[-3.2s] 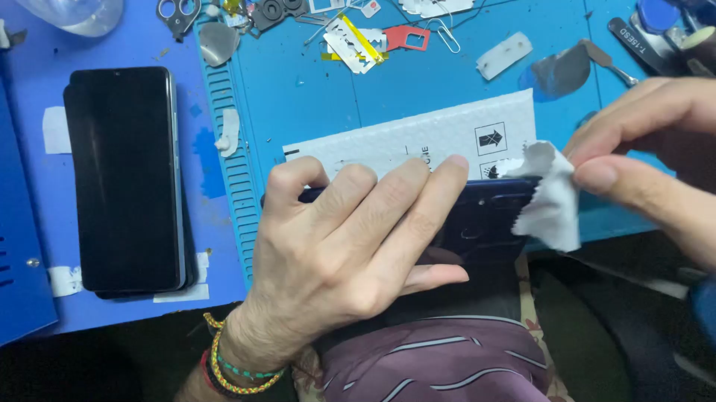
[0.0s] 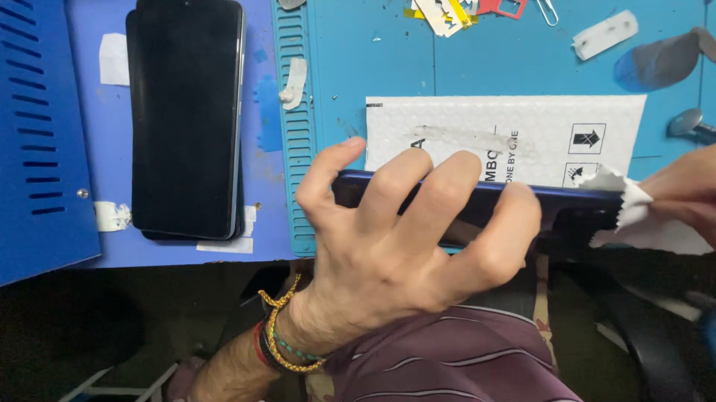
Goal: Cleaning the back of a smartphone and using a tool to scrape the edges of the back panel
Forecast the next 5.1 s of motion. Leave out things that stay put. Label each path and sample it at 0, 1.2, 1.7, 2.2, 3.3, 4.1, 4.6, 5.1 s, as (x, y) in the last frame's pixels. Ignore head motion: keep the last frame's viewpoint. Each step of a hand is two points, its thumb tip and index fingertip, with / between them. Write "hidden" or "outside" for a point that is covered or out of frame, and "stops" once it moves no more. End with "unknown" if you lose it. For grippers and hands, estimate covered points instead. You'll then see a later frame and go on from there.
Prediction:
dark blue Samsung smartphone: (475, 214) (485, 194) (502, 194) (504, 201) (503, 207) stops
white cleaning cloth: (632, 212) hidden hidden (672, 193) (692, 204) (617, 202) (602, 202) (614, 208)
left hand: (504, 196)/(520, 197) (529, 264)/(525, 135) (560, 229)/(533, 191) (563, 231)/(544, 192) (554, 234)/(543, 200) (555, 240)/(541, 202) (549, 236)/(535, 209) (540, 238)/(528, 217)

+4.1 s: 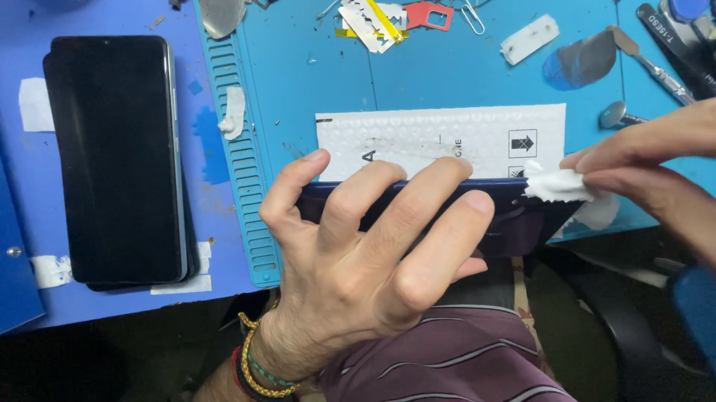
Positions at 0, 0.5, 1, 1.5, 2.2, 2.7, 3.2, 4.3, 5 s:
dark blue Samsung smartphone: (439, 219) (439, 222) (439, 224) (431, 218) (437, 216) (457, 216) stops
white cleaning cloth: (566, 190) (551, 192) (561, 198) (571, 206) (583, 217) (573, 194) (603, 206) (579, 221) (571, 207)
left hand: (490, 246)/(471, 210) (484, 243)/(467, 218) (474, 246)/(461, 226) (447, 241)/(452, 231) (483, 255)/(447, 242) (512, 255)/(465, 227) (512, 261)/(481, 202) (511, 263)/(487, 210) (511, 262)/(459, 240)
right hand: (598, 178)/(586, 195) (567, 183)/(579, 209) (569, 180)/(573, 204) unknown

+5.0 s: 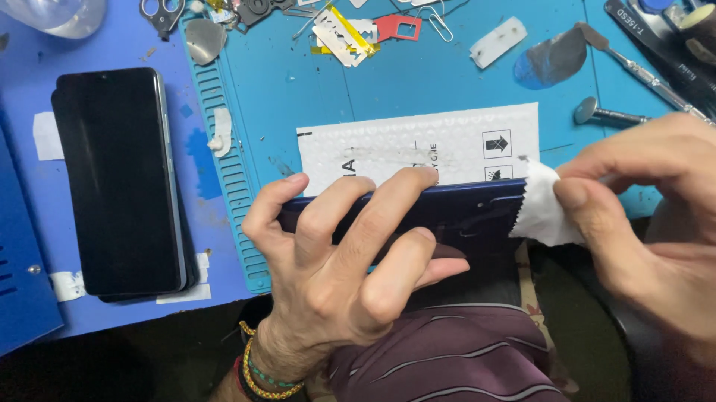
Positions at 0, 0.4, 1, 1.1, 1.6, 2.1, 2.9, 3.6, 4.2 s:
dark blue Samsung smartphone: (415, 220) (426, 242) (422, 258) (422, 256) (416, 255) (418, 256) (422, 258) (417, 236) (420, 235)
white cleaning cloth: (544, 205) (551, 226) (551, 211) (547, 220) (537, 219) (535, 218) (541, 219) (541, 209) (549, 212)
left hand: (465, 264)/(417, 245) (479, 294)/(424, 257) (477, 308)/(422, 263) (476, 309)/(423, 260) (474, 305)/(421, 264) (476, 304)/(423, 262) (478, 308)/(425, 263) (467, 279)/(422, 254) (468, 272)/(425, 249)
right hand: (566, 178)/(575, 174) (572, 174)/(574, 198) (586, 183)/(583, 196) (577, 183)/(577, 205) (567, 181)/(563, 192) (567, 192)/(566, 189) (577, 185)/(566, 192) (568, 175)/(563, 184) (568, 178)/(571, 183)

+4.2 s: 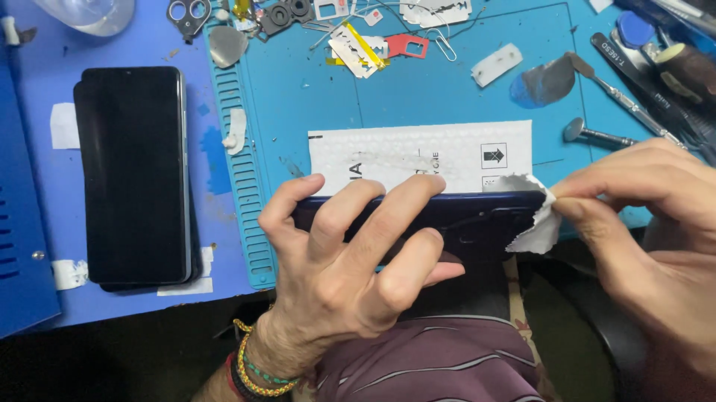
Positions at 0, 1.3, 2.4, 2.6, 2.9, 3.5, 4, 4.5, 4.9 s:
dark blue Samsung smartphone: (420, 228) (420, 228) (424, 227) (413, 232) (398, 248) (386, 246) (383, 248) (398, 247) (404, 246)
white cleaning cloth: (537, 216) (535, 208) (536, 213) (522, 216) (502, 221) (508, 219) (555, 217) (455, 236) (367, 252)
left hand: (463, 263)/(424, 241) (463, 259)/(425, 247) (472, 260)/(430, 243) (454, 252)/(423, 249) (413, 249)/(423, 262) (382, 265)/(321, 209) (384, 266)/(317, 220) (388, 269)/(321, 219) (387, 268)/(327, 214)

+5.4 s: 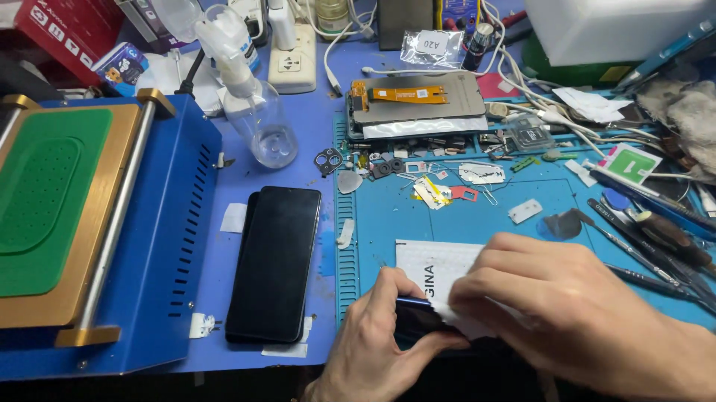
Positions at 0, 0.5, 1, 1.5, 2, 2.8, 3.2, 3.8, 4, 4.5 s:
white cleaning cloth: (460, 316) (468, 316) (431, 311) (491, 322) (455, 320) (460, 318) (456, 321) (436, 309) (421, 308) (416, 315)
left hand: (461, 339)/(415, 299) (463, 342)/(417, 298) (460, 340)/(415, 292) (463, 348)/(413, 298) (460, 348)/(413, 298) (459, 345)/(411, 295) (461, 348)/(409, 294) (459, 353)/(400, 296) (459, 353)/(402, 292) (460, 347)/(402, 286)
right hand: (471, 306)/(469, 310) (474, 308)/(466, 309) (454, 306)/(450, 313) (493, 305)/(490, 301) (459, 303)/(457, 298) (453, 298)/(458, 299) (442, 297)/(444, 292) (426, 291)/(429, 289) (413, 286)/(416, 290) (401, 283)/(407, 290)

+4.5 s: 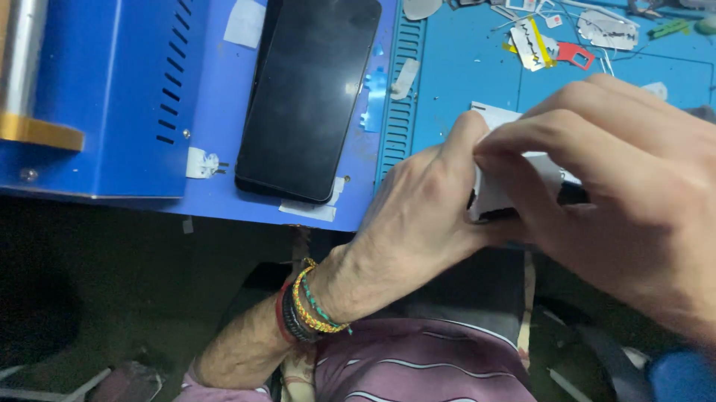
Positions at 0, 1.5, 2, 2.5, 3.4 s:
dark blue Samsung smartphone: (571, 205) (568, 206) (570, 212) (627, 200) (648, 150)
white cleaning cloth: (507, 186) (510, 191) (593, 205) (643, 219) (675, 125)
left hand: (548, 234)/(482, 150) (536, 220)/(482, 161) (540, 235)/(484, 160) (603, 208)/(527, 112) (694, 110)/(618, 92)
right hand: (495, 141)/(505, 151) (493, 156)/(524, 170) (591, 185)/(606, 203) (644, 209)/(649, 199) (688, 139)/outside

